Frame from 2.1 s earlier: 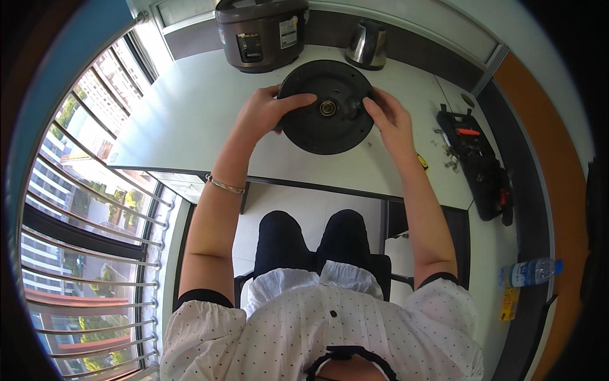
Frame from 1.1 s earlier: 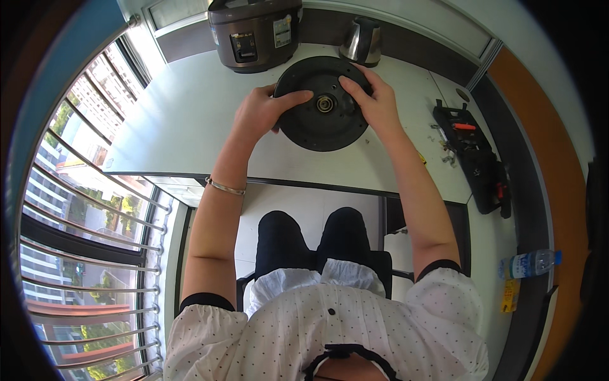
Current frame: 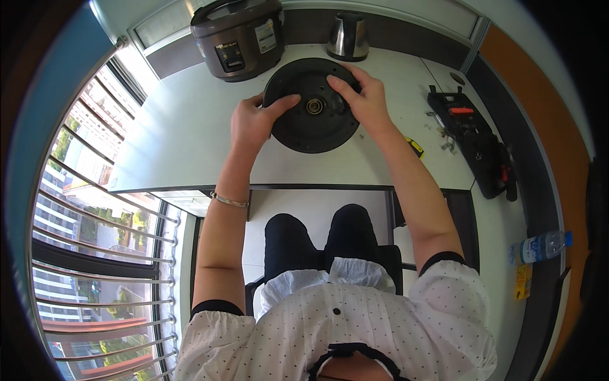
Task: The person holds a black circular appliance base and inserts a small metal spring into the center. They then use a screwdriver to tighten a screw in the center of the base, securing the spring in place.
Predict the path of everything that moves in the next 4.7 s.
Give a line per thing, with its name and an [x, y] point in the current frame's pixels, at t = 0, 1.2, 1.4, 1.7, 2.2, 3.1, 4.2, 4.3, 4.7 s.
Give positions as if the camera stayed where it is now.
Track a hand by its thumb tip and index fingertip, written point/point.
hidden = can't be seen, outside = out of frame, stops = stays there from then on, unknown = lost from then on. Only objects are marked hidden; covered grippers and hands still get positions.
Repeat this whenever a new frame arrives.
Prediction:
right hand: [329, 79]/[333, 69] [332, 82]/[337, 70] [331, 82]/[336, 69] [333, 81]/[338, 69] [353, 84]/[358, 70] [340, 109]/[353, 79] [343, 111]/[358, 81] [343, 111]/[359, 81] [383, 128]/[384, 122]

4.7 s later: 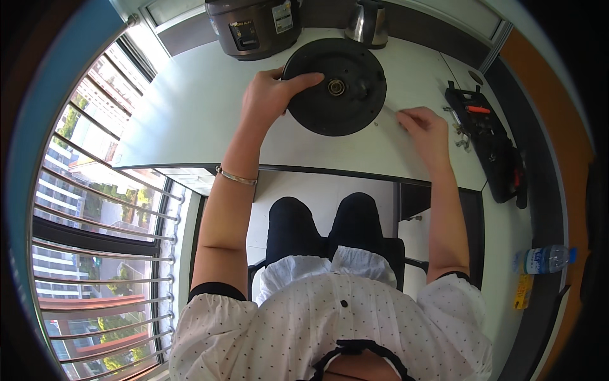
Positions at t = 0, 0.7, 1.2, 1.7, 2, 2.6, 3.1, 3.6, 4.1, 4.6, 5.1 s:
left hand: [317, 77]/[296, 91] [319, 76]/[297, 87] [319, 76]/[294, 91] [317, 77]/[296, 86] [313, 86]/[294, 90] stops
right hand: [397, 117]/[399, 111] [383, 118]/[384, 113] [338, 60]/[343, 36] [336, 56]/[342, 40] [332, 58]/[337, 41] [333, 60]/[337, 40] [352, 53]/[348, 44] [348, 55]/[351, 47] [352, 55]/[355, 46] [352, 54]/[355, 45] [345, 58]/[351, 49]

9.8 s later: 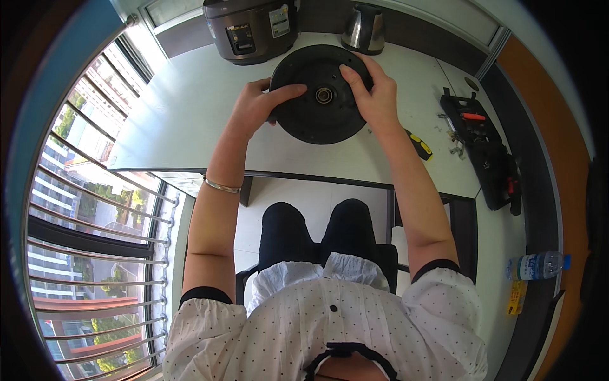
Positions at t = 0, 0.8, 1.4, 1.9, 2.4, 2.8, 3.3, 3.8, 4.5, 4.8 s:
right hand: [341, 68]/[350, 56] [337, 70]/[348, 54] [337, 69]/[347, 55] [335, 72]/[345, 57] [332, 70]/[346, 54] [334, 70]/[346, 55] [356, 70]/[362, 58] [385, 136]/[384, 133] [377, 135]/[376, 130] [375, 135]/[375, 131]

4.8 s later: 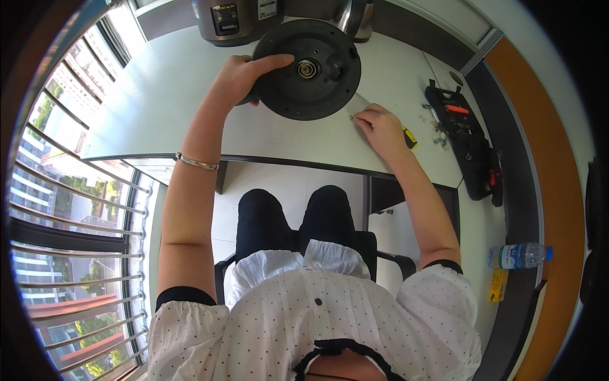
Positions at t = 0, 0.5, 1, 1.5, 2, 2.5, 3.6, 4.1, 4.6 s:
black and yellow screwdriver: [403, 130] [403, 130] [403, 130] [403, 130] [403, 130] [403, 130] [403, 130] [383, 115] [382, 113]
small silver screw: [352, 117] [343, 103] [330, 84] stops
right hand: [358, 121]/[358, 116] [356, 117]/[358, 114] [337, 88]/[339, 85] [332, 85]/[333, 84] [330, 83]/[334, 80] [331, 83]/[340, 77] [332, 87]/[346, 81] [390, 120]/[396, 107] [397, 136]/[397, 118]

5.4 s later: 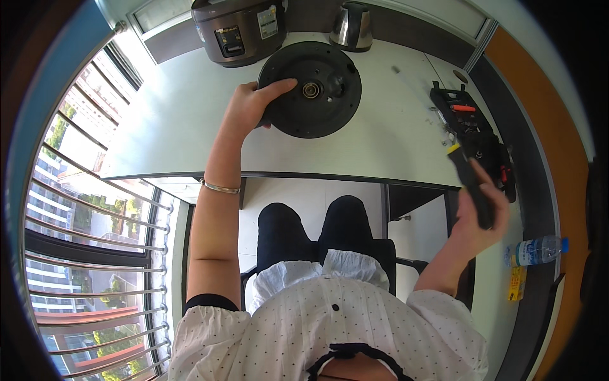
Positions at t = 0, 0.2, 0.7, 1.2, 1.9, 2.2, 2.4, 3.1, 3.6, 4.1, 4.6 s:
black and yellow screwdriver: [453, 149] [399, 164] [388, 162] [385, 158] [378, 161] [376, 160] [374, 157] [373, 147] [375, 143] [379, 140] [379, 139]
right hand: [460, 188]/[480, 183] [418, 204]/[436, 195] [405, 202]/[421, 192] [403, 198]/[417, 187] [394, 206]/[400, 200] [396, 207]/[398, 202] [395, 211]/[396, 196] [389, 211]/[401, 177] [389, 203]/[410, 180] [405, 190]/[413, 165] [408, 207]/[415, 175]

